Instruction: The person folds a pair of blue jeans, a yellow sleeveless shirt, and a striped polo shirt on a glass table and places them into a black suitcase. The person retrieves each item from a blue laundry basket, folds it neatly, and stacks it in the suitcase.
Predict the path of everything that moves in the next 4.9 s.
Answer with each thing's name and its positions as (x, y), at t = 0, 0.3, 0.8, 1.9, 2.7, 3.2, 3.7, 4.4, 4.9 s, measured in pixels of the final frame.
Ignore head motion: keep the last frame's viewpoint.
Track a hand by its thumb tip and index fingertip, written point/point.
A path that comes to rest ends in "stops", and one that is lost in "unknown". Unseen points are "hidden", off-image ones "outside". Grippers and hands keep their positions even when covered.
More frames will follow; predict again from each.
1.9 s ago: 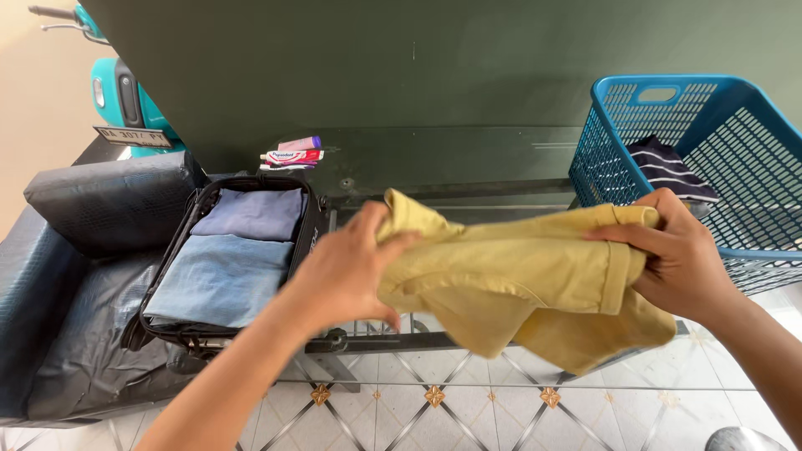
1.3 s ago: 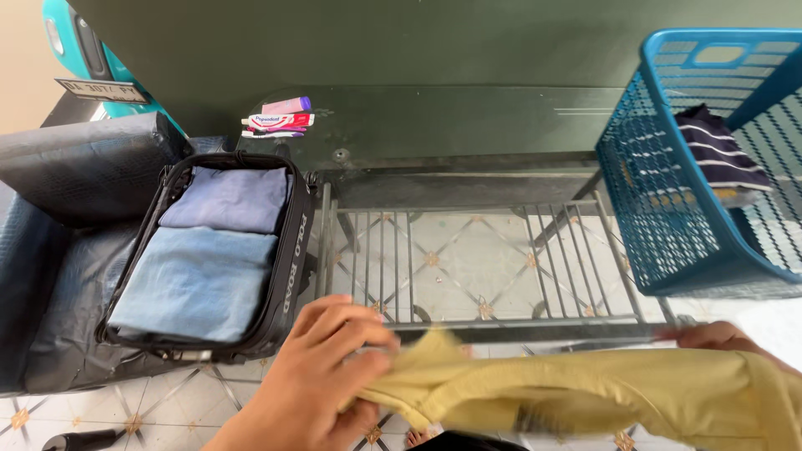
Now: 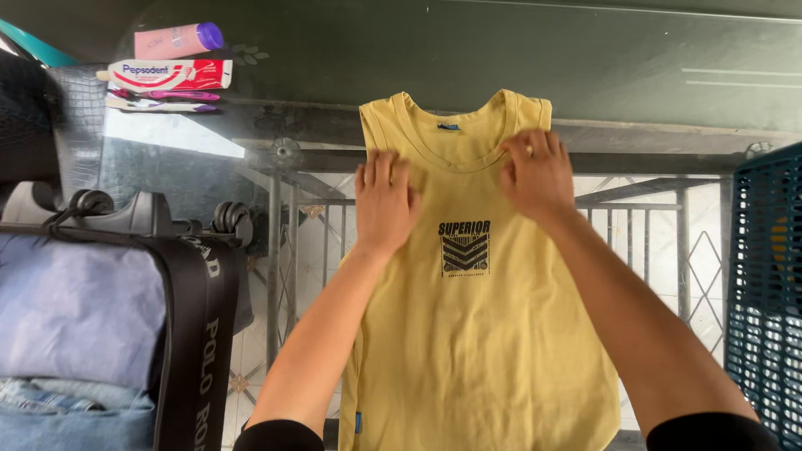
yellow sleeveless shirt: (474, 294) (466, 283) (468, 297) (459, 316) (467, 331) (467, 331) (467, 331) (467, 331) (483, 316)
left hand: (410, 193)/(406, 164) (409, 162)/(404, 125) (379, 354)/(362, 333) (306, 415)/(303, 412) (377, 439)/(339, 402) outside/(324, 418) outside/(338, 422) (409, 223)/(392, 196) (418, 141)/(411, 135)
right hand: (509, 168)/(505, 149) (500, 156)/(506, 122) (585, 347)/(620, 326) (570, 449)/(586, 445) outside/(518, 417) outside/(557, 439) outside (547, 245)/(555, 218) (538, 151)/(545, 140)

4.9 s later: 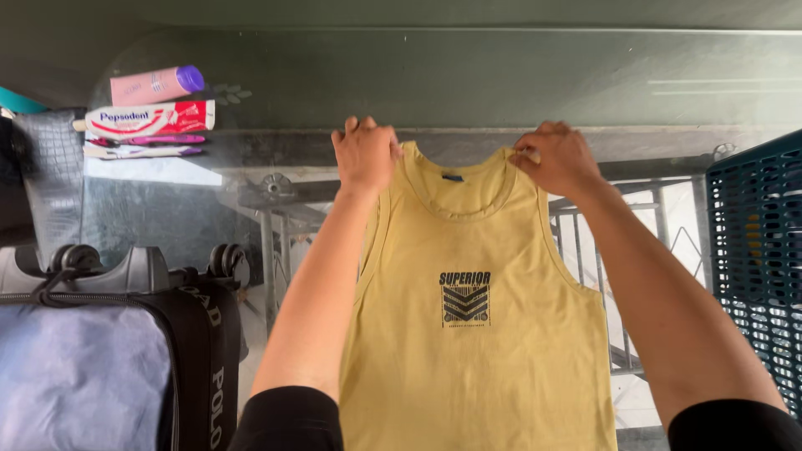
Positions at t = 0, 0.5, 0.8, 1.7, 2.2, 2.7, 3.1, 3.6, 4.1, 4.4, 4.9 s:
yellow sleeveless shirt: (474, 319) (468, 361) (467, 386) (471, 397) (469, 395) (470, 389) (476, 396) (476, 396) (476, 396) (476, 396) (462, 385)
left hand: (398, 153)/(390, 148) (400, 231)/(403, 222) (414, 312)/(418, 300) (404, 352)/(406, 343) (397, 319)/(379, 322) (368, 249)/(363, 261) (420, 277)/(404, 260) (415, 287)/(393, 246) (425, 298)/(404, 259) (559, 441)/(565, 416) outside
right hand: (515, 157)/(521, 145) (542, 221)/(538, 206) (545, 298)/(536, 290) (551, 336)/(542, 325) (559, 288)/(565, 285) (552, 241)/(557, 248) (503, 285)/(508, 269) (490, 293)/(499, 247) (558, 296)/(571, 262) (598, 285)/(611, 275) (592, 290)/(595, 285)

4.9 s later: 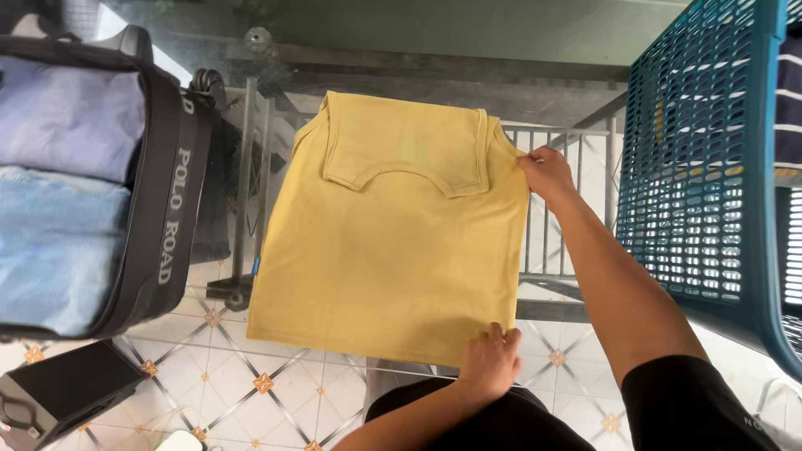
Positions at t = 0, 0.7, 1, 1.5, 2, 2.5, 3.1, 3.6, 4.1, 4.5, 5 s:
yellow sleeveless shirt: (395, 232) (358, 235) (360, 231) (365, 229) (379, 220) (376, 218) (372, 196) (372, 196) (368, 187) (389, 175) (405, 177)
left hand: (521, 364)/(510, 338) (445, 346)/(440, 337) (399, 344)/(395, 326) (405, 351)/(391, 324) (458, 344)/(451, 292) (468, 313)/(446, 266) (470, 302)/(450, 258) (366, 329)/(362, 311) (293, 300)/(282, 297) (343, 321)/(341, 296) (371, 313)/(374, 294)
right hand: (517, 162)/(525, 166) (434, 130)/(438, 120) (415, 131)/(425, 118) (459, 121)/(459, 113) (483, 167)/(486, 151) (421, 180)/(426, 141) (418, 119)/(428, 81) (420, 99)/(429, 63) (338, 85)/(327, 87) (385, 73)/(374, 77) (407, 88)/(412, 81)

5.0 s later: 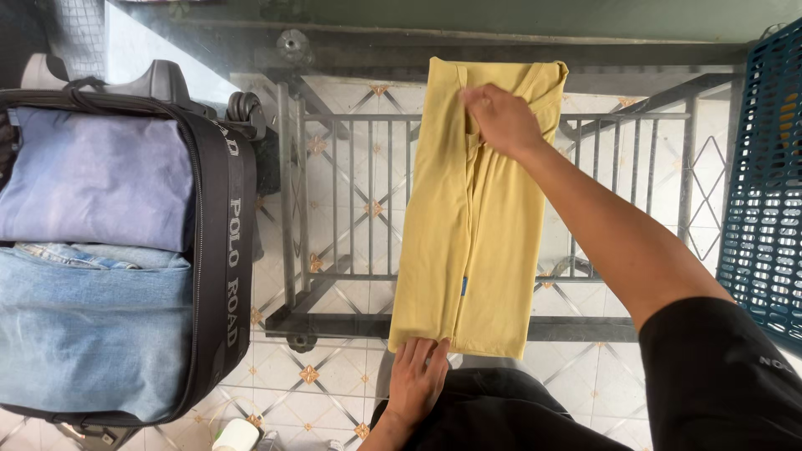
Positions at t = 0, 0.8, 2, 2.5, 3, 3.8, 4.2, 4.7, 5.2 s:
yellow sleeveless shirt: (476, 210) (485, 201) (485, 201) (488, 209) (488, 230) (487, 225) (489, 245) (491, 233) (497, 255)
left hand: (441, 356)/(446, 339) (469, 289)/(450, 250) (457, 308)/(453, 275) (457, 340)/(455, 332) (467, 351)/(464, 340) (480, 333)/(470, 331) (481, 357)/(461, 347) (484, 355)/(476, 357) (463, 331)/(454, 305)
right hand: (470, 99)/(473, 88) (408, 216)/(398, 170) (478, 310)/(484, 277) (490, 329)/(486, 320) (511, 346)/(505, 335) (543, 348)/(543, 345) (528, 348)/(533, 338) (480, 244)/(484, 228) (467, 297)/(467, 269)

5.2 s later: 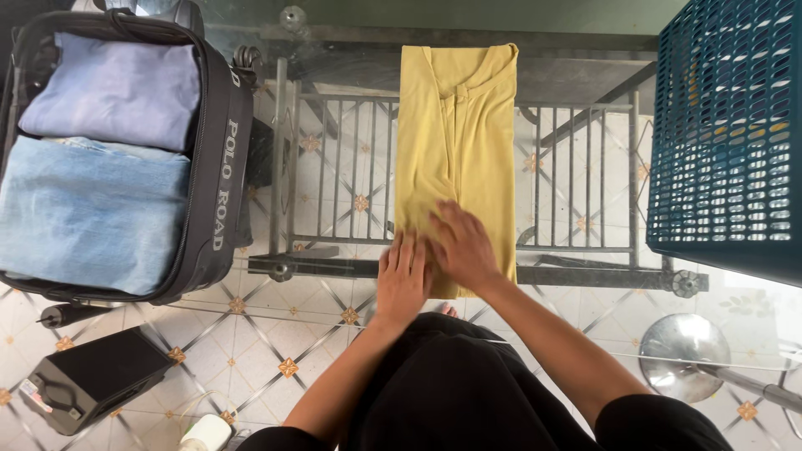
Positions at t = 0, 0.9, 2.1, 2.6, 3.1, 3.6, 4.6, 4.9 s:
yellow sleeveless shirt: (456, 169) (456, 169) (456, 169) (450, 240) (465, 192) (471, 187) (465, 190) (465, 190)
left hand: (432, 270)/(423, 244) (460, 166)/(449, 127) (451, 351)/(438, 297) (420, 354)/(428, 343) (441, 253)/(458, 245) (445, 200)/(456, 173) (448, 236)/(430, 195) (408, 241)/(393, 225)
right hand: (436, 240)/(435, 213) (415, 295)/(424, 255) (452, 356)/(449, 318) (460, 358)/(440, 343) (488, 258)/(475, 249) (499, 207)/(505, 190) (480, 238)/(499, 202) (507, 255)/(530, 237)

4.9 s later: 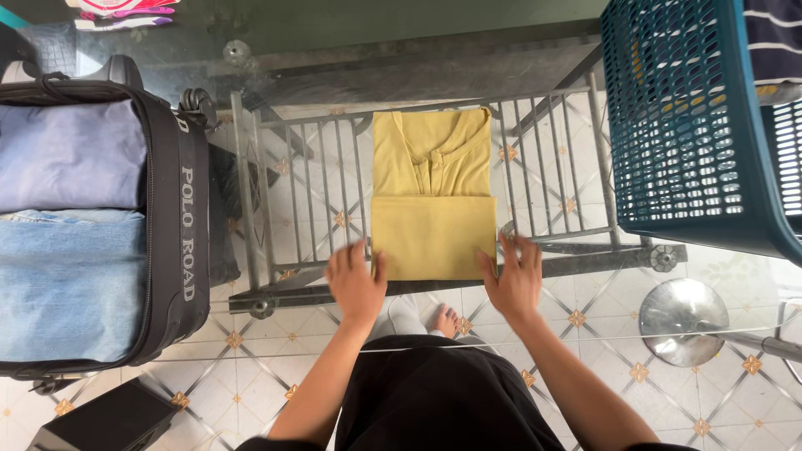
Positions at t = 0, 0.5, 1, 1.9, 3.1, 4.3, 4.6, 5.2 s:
yellow sleeveless shirt: (432, 195) (431, 197) (433, 197) (434, 236) (439, 243) (440, 236) (443, 229) (443, 229)
left hand: (382, 253)/(365, 240) (382, 275)/(377, 271) (382, 278)/(380, 276) (395, 327)/(391, 311) (389, 229)/(387, 221) (387, 265)/(373, 245) (390, 265)/(376, 241) (435, 239)/(423, 203)
right hand: (481, 254)/(501, 233) (490, 274)/(492, 267) (483, 281)/(487, 272) (498, 317)/(491, 301) (498, 212)/(495, 208) (495, 196)/(502, 192) (496, 197)/(509, 184) (442, 235)/(442, 209)

